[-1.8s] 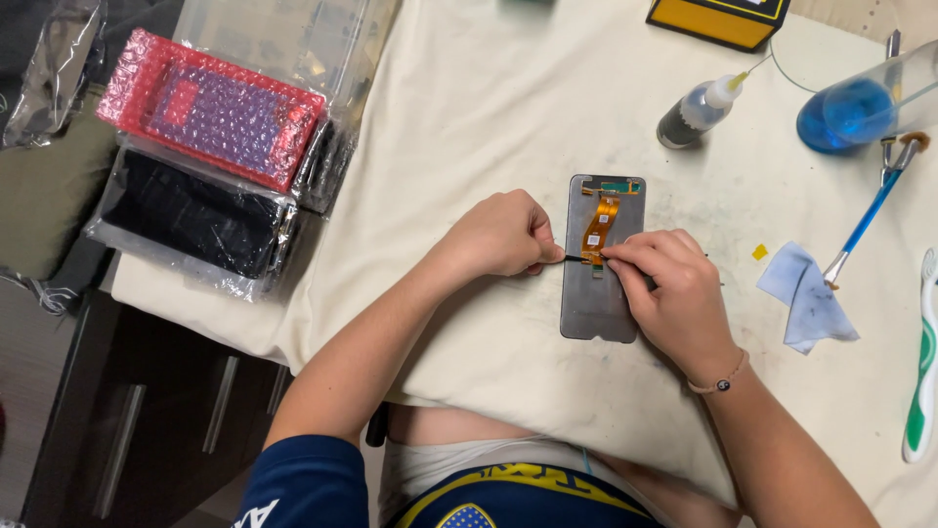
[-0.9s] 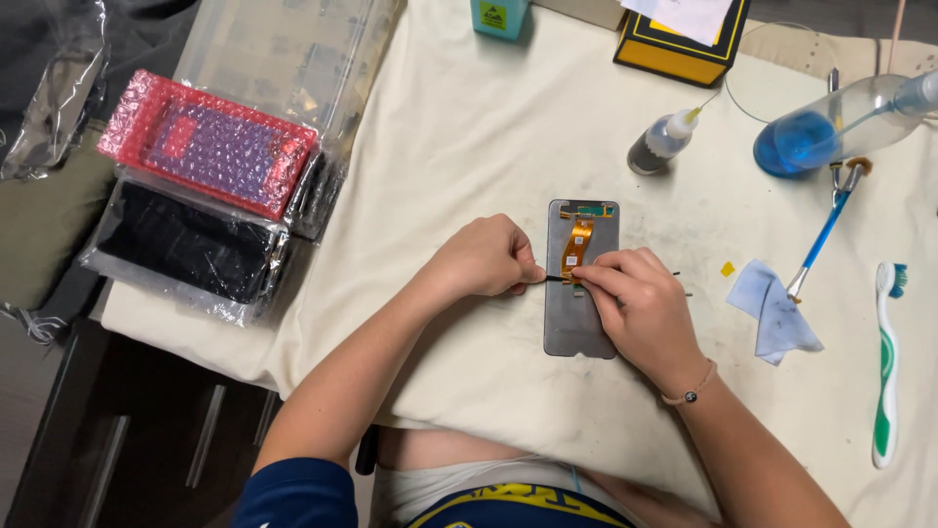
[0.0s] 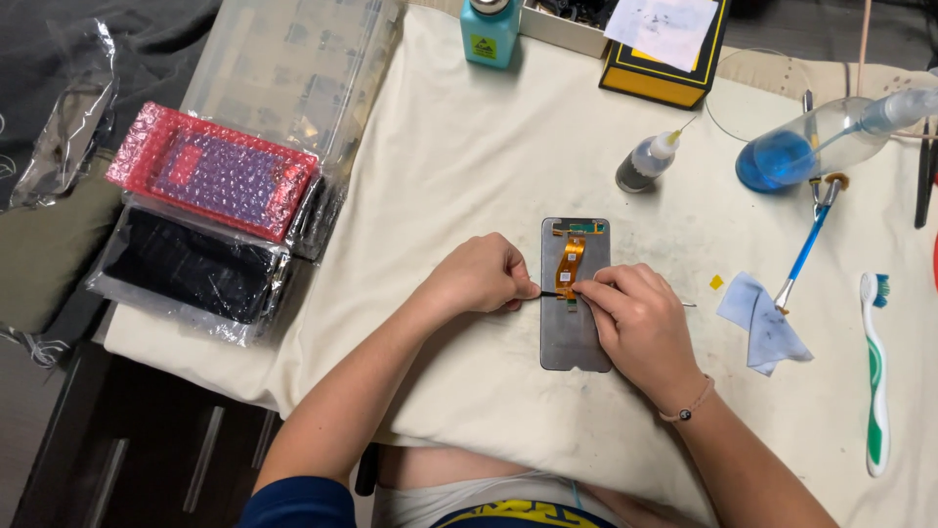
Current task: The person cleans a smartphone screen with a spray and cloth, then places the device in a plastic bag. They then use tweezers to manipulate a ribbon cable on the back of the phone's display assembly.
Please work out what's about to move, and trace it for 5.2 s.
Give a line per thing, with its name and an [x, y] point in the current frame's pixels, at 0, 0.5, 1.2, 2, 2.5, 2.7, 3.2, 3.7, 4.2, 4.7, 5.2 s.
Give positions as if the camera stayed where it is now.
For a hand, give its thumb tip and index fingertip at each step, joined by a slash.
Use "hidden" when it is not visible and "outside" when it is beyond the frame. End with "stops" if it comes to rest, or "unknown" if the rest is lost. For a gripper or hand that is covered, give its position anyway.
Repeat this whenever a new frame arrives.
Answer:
straight black tweezers: [545, 293] [545, 293] [546, 302] [514, 223] [525, 225] [526, 226] [528, 233] [519, 224] [526, 234] stops
curved-tip black tweezers: [635, 296] [632, 295] [649, 273] [619, 253] stops
left hand: [529, 294]/[525, 299] [530, 294]/[525, 300] [536, 298]/[516, 306] [514, 227]/[508, 224] [517, 228]/[514, 234] [519, 227]/[515, 233] [520, 233]/[518, 238] [516, 228]/[505, 228] [517, 235]/[509, 241] stops
right hand: [591, 290]/[582, 290] [589, 289]/[580, 290] [646, 276]/[635, 263] [587, 240]/[580, 230] [581, 240]/[577, 233] [589, 230]/[583, 226] [584, 233]/[577, 229] [583, 238]/[576, 233] [581, 242]/[577, 236] stops

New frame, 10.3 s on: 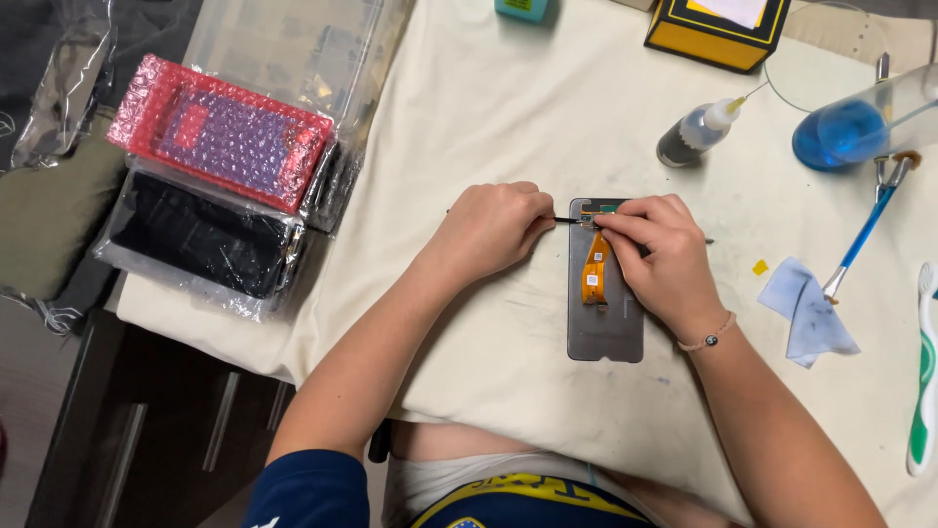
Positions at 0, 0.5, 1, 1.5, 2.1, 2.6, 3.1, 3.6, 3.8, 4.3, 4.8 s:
curved-tip black tweezers: [649, 232] [671, 231] [691, 222] [653, 232] [651, 232] [650, 231] [693, 226] [683, 234] [653, 228] stops
right hand: [607, 224]/[598, 221] [633, 216]/[627, 209] [671, 207]/[660, 194] [612, 223]/[604, 218] [611, 223]/[605, 223] [607, 222]/[602, 223] [658, 208]/[649, 201] [651, 218]/[640, 217] [618, 219]/[607, 218] stops

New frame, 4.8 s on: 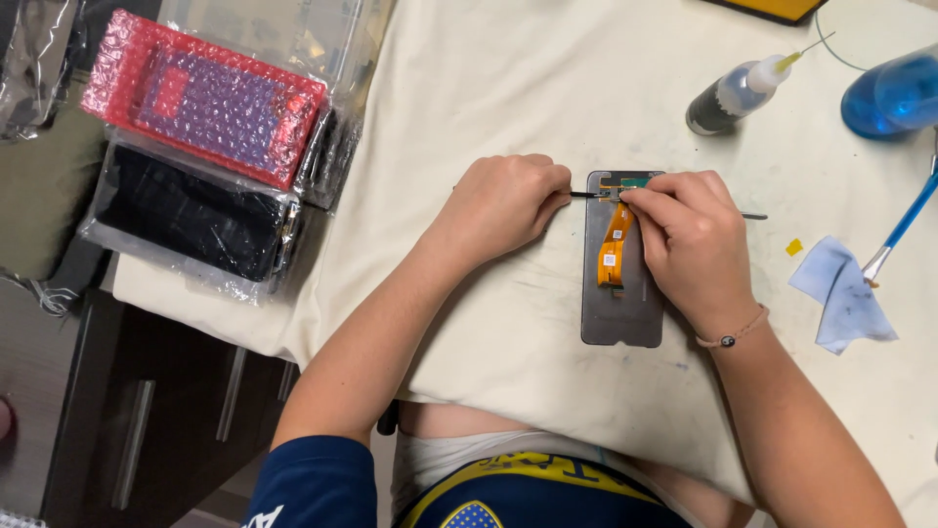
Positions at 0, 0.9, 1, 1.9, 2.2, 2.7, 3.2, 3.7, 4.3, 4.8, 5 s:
phone display assembly with orange ribbon cable: [623, 258] [623, 258] [623, 258] [559, 208] stops
straight black tweezers: [575, 194] [522, 147] [533, 134] stops
curved-tip black tweezers: [684, 207] [750, 220] [743, 217] [712, 233] [711, 228] [714, 226] [711, 216] [711, 211] [708, 223] [714, 229] [714, 230]
left hand: [562, 192]/[553, 202] [536, 161]/[548, 148] [587, 181]/[594, 129] [588, 249]/[611, 220] [588, 247]/[612, 221] [588, 246]/[615, 222] [582, 246]/[617, 222] [585, 246]/[617, 223] [636, 225]/[640, 202] stops
right hand: [640, 194]/[626, 197] [726, 202]/[722, 180] [718, 202]/[710, 184] [669, 231]/[659, 222] [668, 229]/[655, 226] [667, 222]/[657, 221] [669, 199]/[660, 199] [679, 187]/[669, 184] [673, 208]/[663, 200] [674, 216]/[664, 205] [674, 216]/[664, 208]

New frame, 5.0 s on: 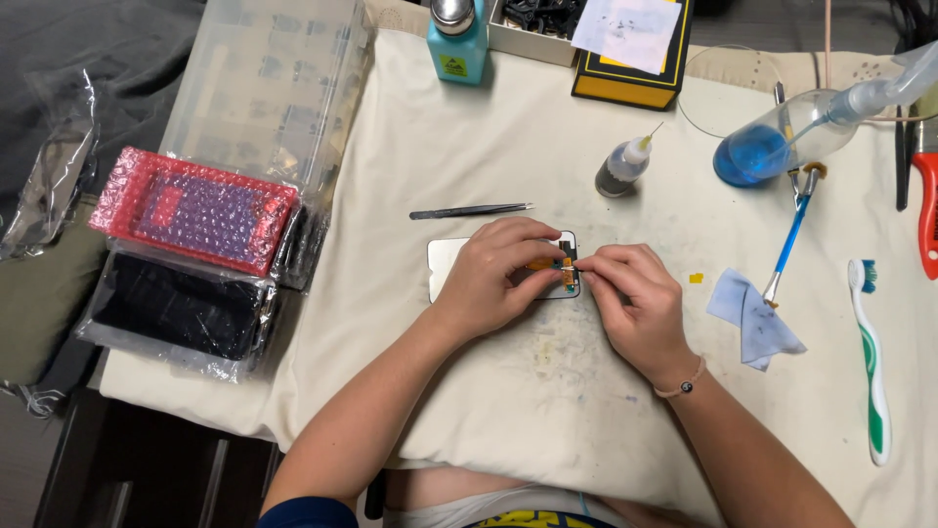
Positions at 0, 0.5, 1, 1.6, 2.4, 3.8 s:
curved-tip black tweezers: [623, 274] [616, 271] [659, 249] [665, 241] [677, 236] [711, 284]
left hand: [560, 272]/[563, 255] [548, 262]/[546, 262] [556, 272]/[555, 250] [563, 284]/[556, 257] [547, 259]/[544, 259] [536, 253]/[535, 259]
right hand: [591, 267]/[581, 261] [601, 262]/[591, 250] [654, 247]/[661, 233] [662, 241]/[653, 224] [676, 237]/[700, 207] [690, 223]/[655, 220]

